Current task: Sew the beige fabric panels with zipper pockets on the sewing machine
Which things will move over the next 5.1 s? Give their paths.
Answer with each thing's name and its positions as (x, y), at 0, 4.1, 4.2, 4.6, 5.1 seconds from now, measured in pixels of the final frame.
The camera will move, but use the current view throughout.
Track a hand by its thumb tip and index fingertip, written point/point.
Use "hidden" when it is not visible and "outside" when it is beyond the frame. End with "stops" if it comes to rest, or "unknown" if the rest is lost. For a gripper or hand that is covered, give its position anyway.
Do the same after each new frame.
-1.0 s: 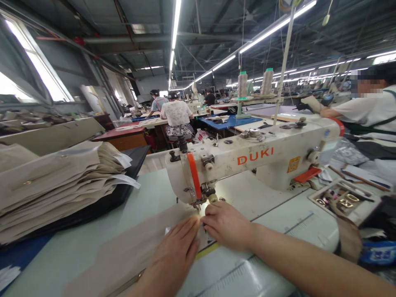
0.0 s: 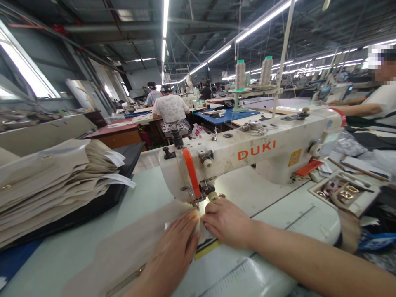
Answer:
beige zipper pocket panel: (133, 256) (2, 185) stops
right hand: (205, 224)/(206, 226) (206, 246)/(202, 247) (206, 245)/(203, 247) (205, 241)/(205, 249) (203, 241)/(206, 249)

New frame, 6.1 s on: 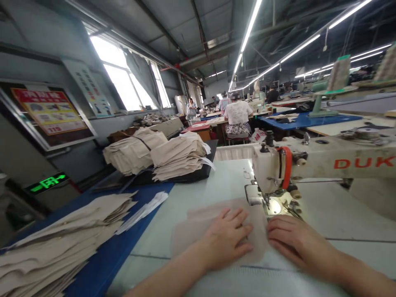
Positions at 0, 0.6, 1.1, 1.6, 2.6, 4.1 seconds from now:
beige zipper pocket panel: (218, 233) (221, 234) (221, 234) (221, 234) (221, 234) (227, 216)
white label strip: hidden hidden (141, 214) (137, 214) (250, 219) (250, 214)
left hand: (255, 252)/(255, 231) (135, 220)/(141, 223) (131, 219)/(136, 218) (132, 217)/(132, 220) (243, 218)/(252, 224) (253, 220)/(267, 224)
right hand: (272, 240)/(269, 247) (273, 240)/(268, 243) (274, 241)/(268, 243) (274, 241)/(268, 242) (274, 249)/(271, 250) (273, 254)/(275, 256)

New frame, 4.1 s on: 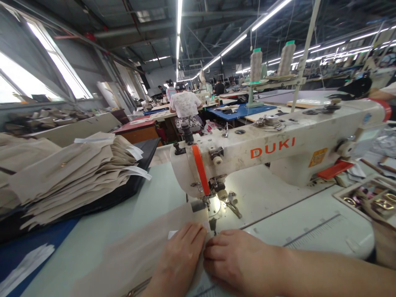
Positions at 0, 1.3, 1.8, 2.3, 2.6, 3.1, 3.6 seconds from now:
beige zipper pocket panel: (145, 260) (142, 263) (143, 249) (148, 239) (150, 240) (150, 241) (137, 252)
white label strip: (186, 234) (186, 228) (189, 219) (190, 214) (190, 215) (191, 212) hidden
left hand: (189, 240)/(206, 236) (201, 242)/(207, 224) (205, 232)/(209, 217) (204, 226)/(210, 213) (205, 225)/(210, 211) (204, 221)/(208, 209) (196, 233)/(203, 217)
right hand: (210, 277)/(213, 276) (211, 231)/(214, 230) (212, 222)/(215, 224) (212, 220)/(216, 221) (214, 219)/(215, 220) stops

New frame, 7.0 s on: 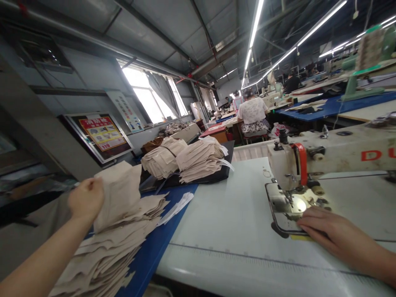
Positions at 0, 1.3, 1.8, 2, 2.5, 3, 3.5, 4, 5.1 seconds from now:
beige zipper pocket panel: (116, 191) (240, 227) (241, 225) (241, 225) (241, 225) (241, 225) (241, 225) (241, 225) (244, 212)
white label strip: hidden hidden hidden (175, 208) (169, 207) (268, 216) (273, 213) (268, 205) (270, 209)
left hand: (100, 175)/(107, 178) (264, 228)/(263, 213) (171, 211)/(175, 213) (170, 214)/(174, 216) (165, 211)/(167, 214) (262, 215)/(267, 220) (264, 216)/(279, 219) (280, 207)/(287, 215) (277, 210)/(288, 216)
right hand: (301, 225)/(297, 231) (295, 246)/(288, 246) (294, 245)/(282, 242) (294, 245)/(280, 239) (295, 244)/(283, 241) (295, 241)/(288, 239) (296, 244)/(295, 246) (296, 245)/(294, 244) (299, 246)/(302, 248)

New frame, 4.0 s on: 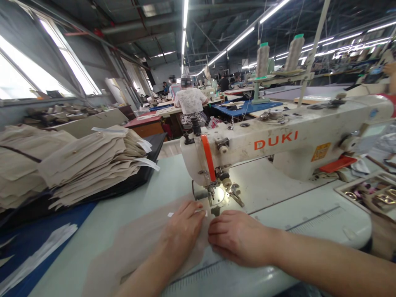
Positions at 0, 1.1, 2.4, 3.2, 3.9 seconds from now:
beige zipper pocket panel: (148, 247) (156, 235) (151, 238) (162, 219) (160, 222)
white label strip: (187, 214) (191, 217) (191, 214) (195, 202) (195, 199)
left hand: (199, 214)/(207, 218) (197, 217)/(208, 219) (204, 229)/(211, 213) (209, 214)/(213, 201) (208, 209)/(213, 198)
right hand: (212, 251)/(212, 249) (215, 250)/(219, 249) (213, 217)/(215, 217) (215, 206)/(219, 208) (218, 205)/(220, 208)

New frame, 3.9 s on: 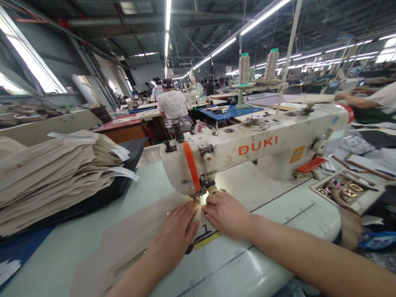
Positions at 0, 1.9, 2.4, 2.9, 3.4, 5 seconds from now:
beige zipper pocket panel: (137, 243) hidden outside stops
beige zipper pocket panel: hidden hidden hidden hidden outside (126, 294)
right hand: (205, 215)/(207, 217) (206, 226)/(205, 236) (204, 234)/(200, 235) (206, 231)/(201, 233) (205, 229)/(207, 238) (198, 262)/(186, 265)

